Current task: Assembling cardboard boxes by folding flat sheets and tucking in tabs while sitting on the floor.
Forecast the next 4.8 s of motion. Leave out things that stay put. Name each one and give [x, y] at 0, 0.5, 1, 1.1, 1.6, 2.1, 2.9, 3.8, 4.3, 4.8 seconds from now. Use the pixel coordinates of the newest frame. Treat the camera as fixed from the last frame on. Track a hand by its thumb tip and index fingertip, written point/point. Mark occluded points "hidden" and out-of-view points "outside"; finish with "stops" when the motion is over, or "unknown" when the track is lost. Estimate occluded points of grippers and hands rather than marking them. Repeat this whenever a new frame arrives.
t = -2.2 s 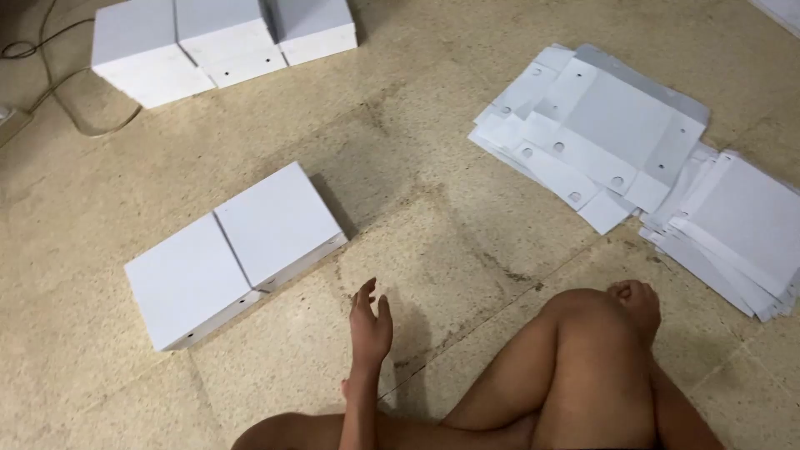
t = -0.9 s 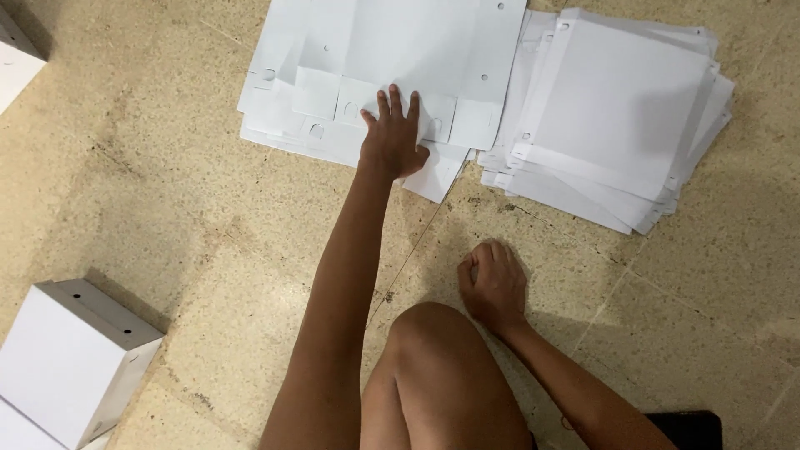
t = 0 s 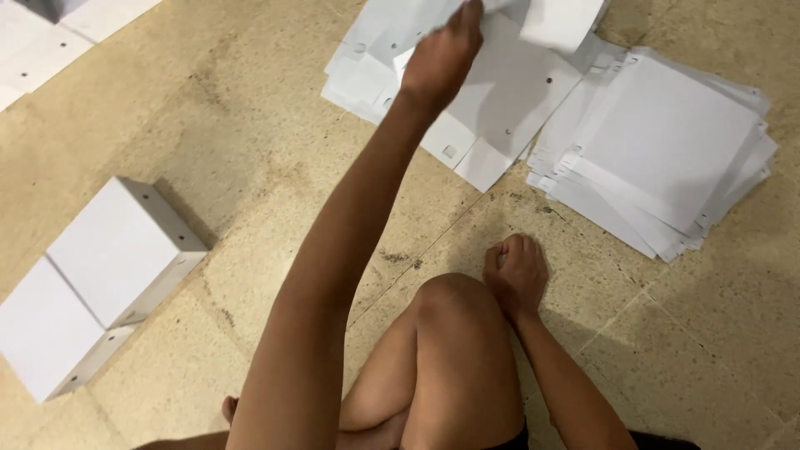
white and grey cardboard box blank: [544, 15] [276, 163] [320, 314] [323, 308] [288, 290] [289, 281] [287, 287] [293, 288] [297, 286] [312, 277]
left hand: [475, 36]/[471, 7] [162, 240]/[186, 258] [300, 325]/[264, 313] [343, 319]/[310, 301] [323, 310]/[286, 290] [319, 310]/[291, 284] [343, 302]/[325, 276] [354, 308]/[348, 271] [363, 310]/[349, 271] [362, 309]/[347, 270]
right hand: [498, 249]/[503, 258] [511, 238]/[519, 246] [541, 239]/[548, 249] [544, 234]/[551, 244] [556, 231]/[564, 240] [348, 223]/[368, 208] [342, 283]/[336, 281] [381, 300]/[384, 289] [376, 275]/[378, 274] [343, 206]/[348, 205]

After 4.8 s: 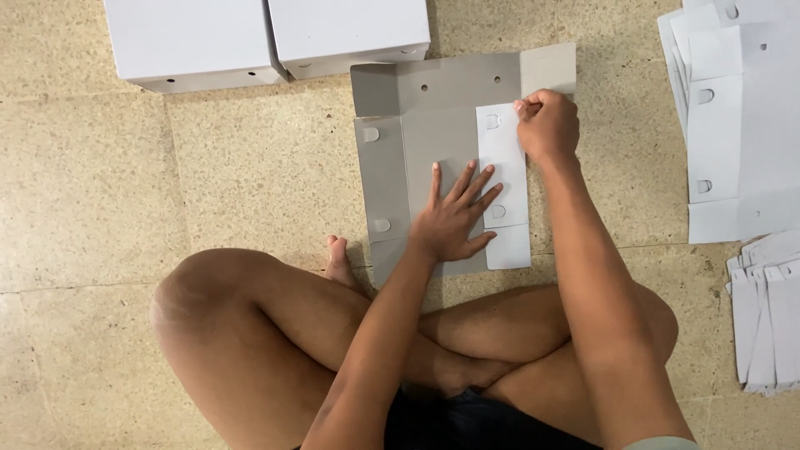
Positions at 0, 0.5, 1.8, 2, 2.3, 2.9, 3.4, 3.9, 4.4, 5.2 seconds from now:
left hand: [490, 233]/[501, 185] [488, 236]/[499, 187] [489, 236]/[501, 187] [489, 235]/[501, 186] [489, 235]/[501, 186] [492, 233]/[503, 185] [491, 232]/[501, 184] [433, 177]/[420, 136] [452, 209]/[427, 184] [422, 138]/[363, 117]
right hand: [523, 108]/[523, 110] [519, 201]/[522, 202] [532, 186]/[526, 184] [529, 150]/[526, 147] [530, 110]/[528, 109] [533, 116]/[574, 95] [496, 116]/[518, 74] [488, 121]/[493, 78] [488, 119]/[492, 84] [495, 117]/[496, 81]

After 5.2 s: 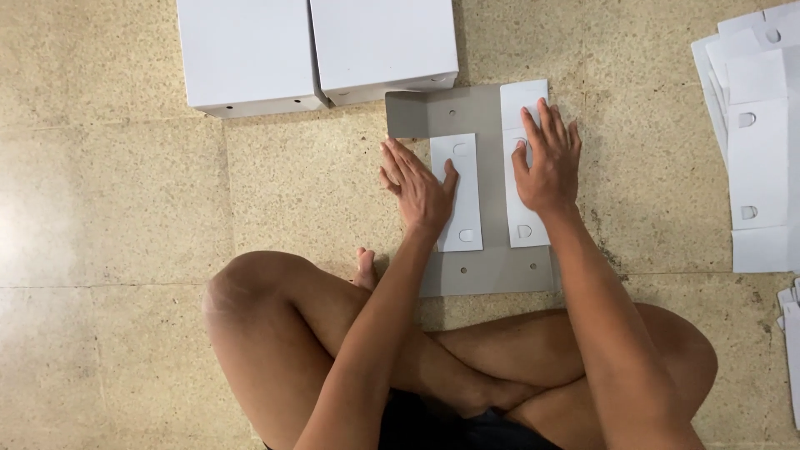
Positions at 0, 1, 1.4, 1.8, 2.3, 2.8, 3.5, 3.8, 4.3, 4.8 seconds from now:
white and grey cardboard box blank: [490, 190] [492, 190] [493, 192] [493, 185] [489, 177] [509, 190] [500, 190] [500, 181] [495, 186] [499, 167]
left hand: [450, 161]/[396, 141] [464, 171]/[455, 120] [492, 167]/[487, 117] [496, 168]/[506, 121] [501, 150]/[479, 92] [431, 245]/[415, 235] [453, 270]/[469, 248] [458, 253]/[471, 251] [462, 255]/[507, 240] [456, 257]/[461, 208]
right hand: [521, 143]/[522, 109] [514, 151]/[516, 111] [515, 150]/[523, 106] [514, 143]/[538, 93] [516, 133]/[531, 90] [599, 254]/[610, 223] [537, 276]/[532, 245] [526, 270]/[561, 228] [528, 272]/[538, 229] [533, 248]/[533, 205]

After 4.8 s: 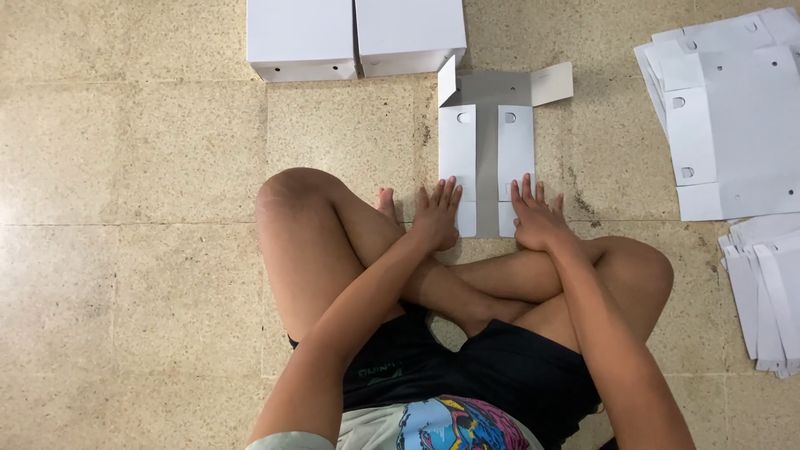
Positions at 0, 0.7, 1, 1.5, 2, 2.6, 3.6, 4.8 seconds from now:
white and grey cardboard box blank: [486, 155] [500, 153] [500, 153] [500, 153] [500, 153] [500, 153] [483, 149] [471, 176]
left hand: [453, 231]/[456, 189] [328, 316]/[323, 287] [207, 293]/[185, 262] [259, 297]/[228, 289] [283, 299]/[254, 281] [277, 301]/[253, 281] [454, 200]/[457, 168] [438, 180]/[408, 138]
right hand: [517, 216]/[515, 182] [619, 283]/[633, 260] [519, 211]/[536, 167] [756, 171]/[757, 127] [615, 205]/[595, 172] [579, 201]/[588, 164] [517, 197]/[505, 164] [511, 171]/[543, 141]

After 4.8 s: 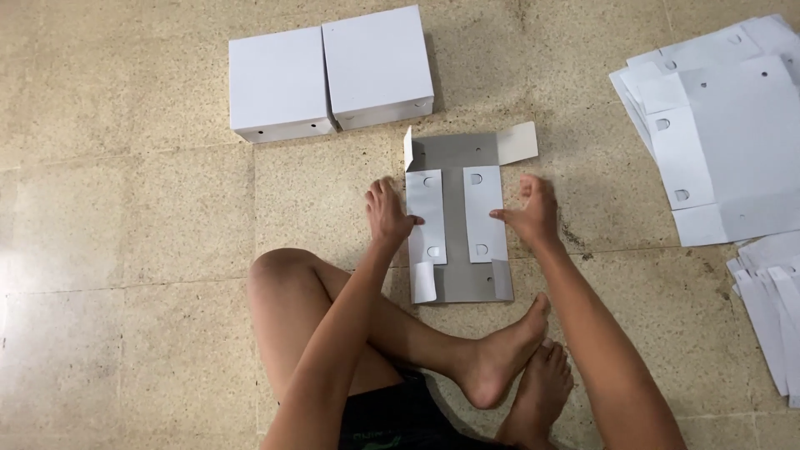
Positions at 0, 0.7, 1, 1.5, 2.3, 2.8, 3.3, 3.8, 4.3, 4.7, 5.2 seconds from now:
white and grey cardboard box blank: [456, 216] [446, 215] [446, 215] [453, 215] [449, 214] [448, 215] [448, 225] [453, 219] [446, 218] [459, 234] [460, 224]
left hand: [423, 222]/[392, 184] [410, 197]/[407, 152] [412, 218]/[405, 152] [431, 189]/[415, 153] [432, 192]/[421, 158] [431, 194]/[423, 158] [372, 231]/[360, 196] [444, 244]/[432, 215] [440, 245]/[430, 215] [443, 290]/[451, 259] [405, 286]/[400, 278]
right hand: [492, 212]/[523, 179] [487, 209]/[470, 155] [478, 203]/[474, 152] [473, 180]/[476, 155] [466, 179]/[466, 149] [464, 181]/[466, 151] [547, 172]/[546, 156] [479, 235]/[482, 207] [467, 237]/[471, 207] [477, 263]/[494, 219] [528, 269]/[532, 252]

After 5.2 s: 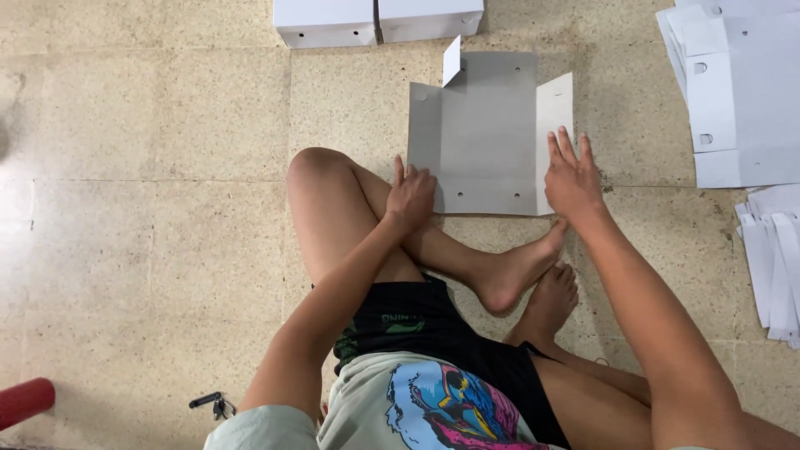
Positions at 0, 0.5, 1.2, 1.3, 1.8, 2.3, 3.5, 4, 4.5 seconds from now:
white and grey cardboard box blank: [489, 135] [486, 125] [491, 105] [493, 106] [494, 107] [497, 109] [494, 135] [488, 140] [484, 123]
left hand: [428, 195]/[424, 187] [442, 201]/[432, 182] [465, 147]/[474, 120] [472, 149]/[474, 120] [477, 152]/[472, 119] [478, 154]/[470, 117] [418, 103]/[446, 84] [450, 118]/[437, 96] [451, 115]/[437, 94]
right hand: [552, 182]/[557, 168] [522, 206]/[549, 159] [524, 148]/[538, 125] [503, 120]/[515, 129] [552, 110]/[533, 134] [525, 111]/[517, 133] [581, 103]/[560, 91] [464, 57]/[473, 62] [516, 28]/[504, 59]

